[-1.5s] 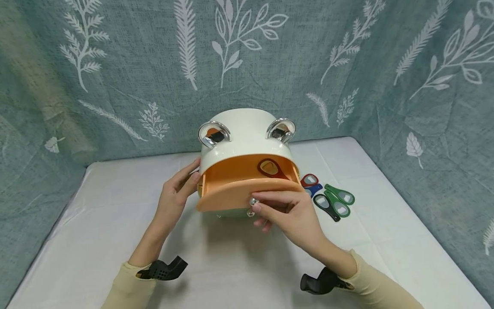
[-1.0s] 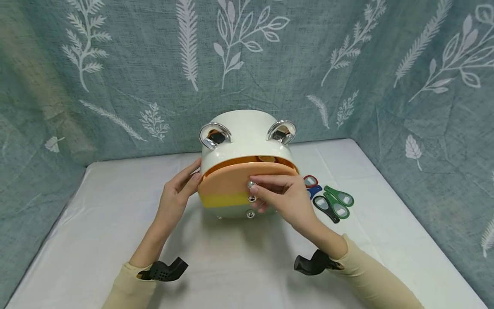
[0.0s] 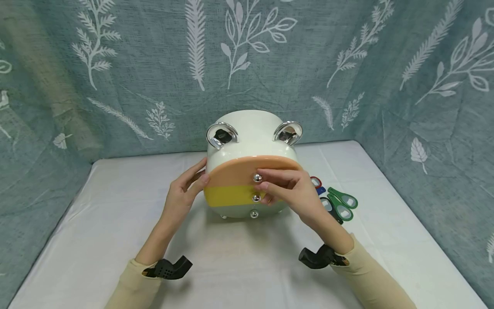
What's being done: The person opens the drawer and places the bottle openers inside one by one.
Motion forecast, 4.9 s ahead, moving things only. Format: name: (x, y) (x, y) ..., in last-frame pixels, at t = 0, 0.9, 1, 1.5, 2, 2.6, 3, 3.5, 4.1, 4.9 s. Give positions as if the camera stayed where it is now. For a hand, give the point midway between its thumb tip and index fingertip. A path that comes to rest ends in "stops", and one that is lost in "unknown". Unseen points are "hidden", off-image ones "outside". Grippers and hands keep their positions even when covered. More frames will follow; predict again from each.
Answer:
yellow drawer: (247, 195) (247, 195) (247, 195) (253, 194) (251, 195) (252, 195) (252, 196) (251, 195) (253, 197) (257, 208)
right hand: (250, 179) (254, 194) (251, 195) (244, 197) (244, 197) (245, 197) (245, 197) (245, 197) (245, 200) (249, 220)

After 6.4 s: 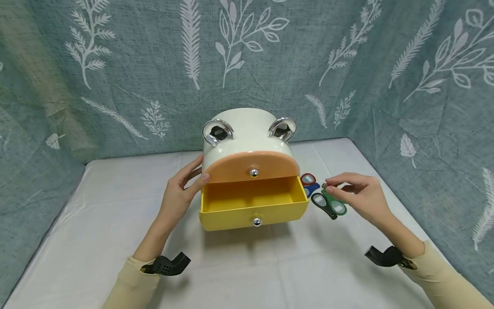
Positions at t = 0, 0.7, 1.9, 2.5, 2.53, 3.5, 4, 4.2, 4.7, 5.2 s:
green bottle opener: (334, 192) (334, 192) (337, 192) (336, 193) (336, 193) (335, 192) (339, 181) (339, 176) (317, 170) (284, 183)
right hand: (315, 187) (321, 182) (321, 189) (319, 189) (319, 189) (318, 188) (322, 177) (323, 170) (305, 169) (272, 184)

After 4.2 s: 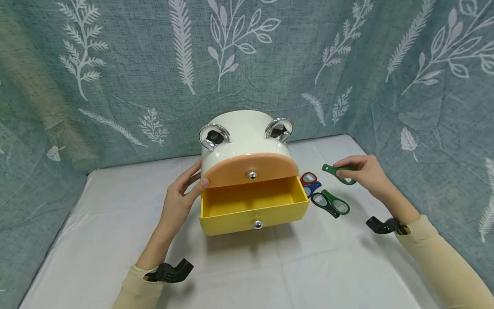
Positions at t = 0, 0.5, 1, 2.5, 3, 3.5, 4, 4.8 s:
green bottle opener: (339, 173) (315, 169) (282, 184) (273, 204) stops
right hand: (323, 169) (303, 168) (270, 185) (313, 194) (322, 193) (319, 194) (317, 191) (314, 197)

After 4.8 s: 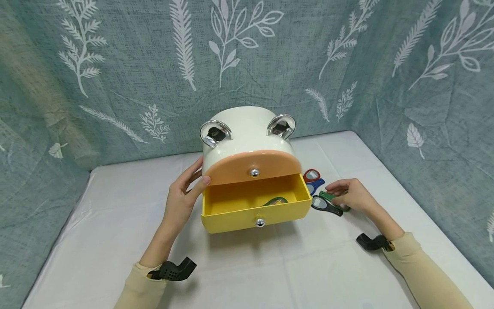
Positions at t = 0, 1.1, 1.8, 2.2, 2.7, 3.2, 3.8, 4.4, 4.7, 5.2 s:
green bottle opener: (334, 201) (331, 202) (330, 201) (333, 188) (315, 171) (286, 184) (255, 206) stops
right hand: (317, 194) (314, 202) (310, 201) (313, 188) (298, 173) (270, 187) (267, 186) (298, 186) (309, 193) (318, 198)

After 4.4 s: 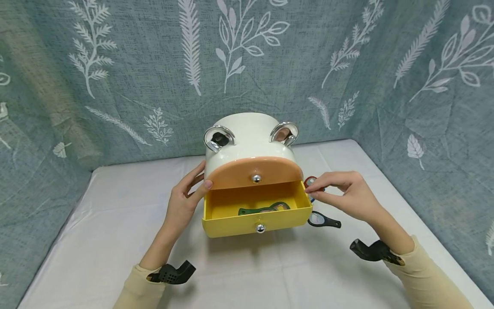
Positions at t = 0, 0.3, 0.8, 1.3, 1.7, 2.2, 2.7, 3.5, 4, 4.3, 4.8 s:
black bottle opener: (323, 220) (323, 220) (323, 220) (323, 220) (323, 220) (322, 221) (321, 223) (323, 220) (334, 195) (333, 188) (311, 188)
right hand: (299, 193) (310, 199) (318, 205) (310, 209) (307, 212) (305, 217) (307, 221) (308, 217) (319, 191) (318, 185) (300, 186)

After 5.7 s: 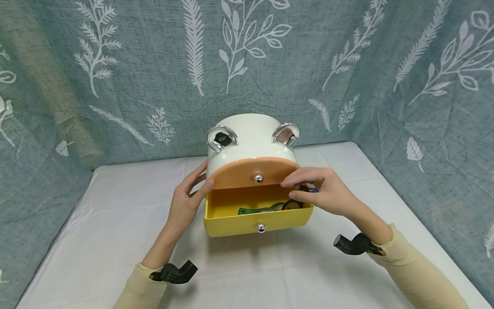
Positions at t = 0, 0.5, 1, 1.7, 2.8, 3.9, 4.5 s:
yellow drawer: (258, 212) (258, 212) (258, 212) (258, 212) (257, 211) (258, 208) (255, 201)
right hand: (277, 191) (283, 190) (285, 205) (259, 225) (251, 226) (251, 222) (249, 207)

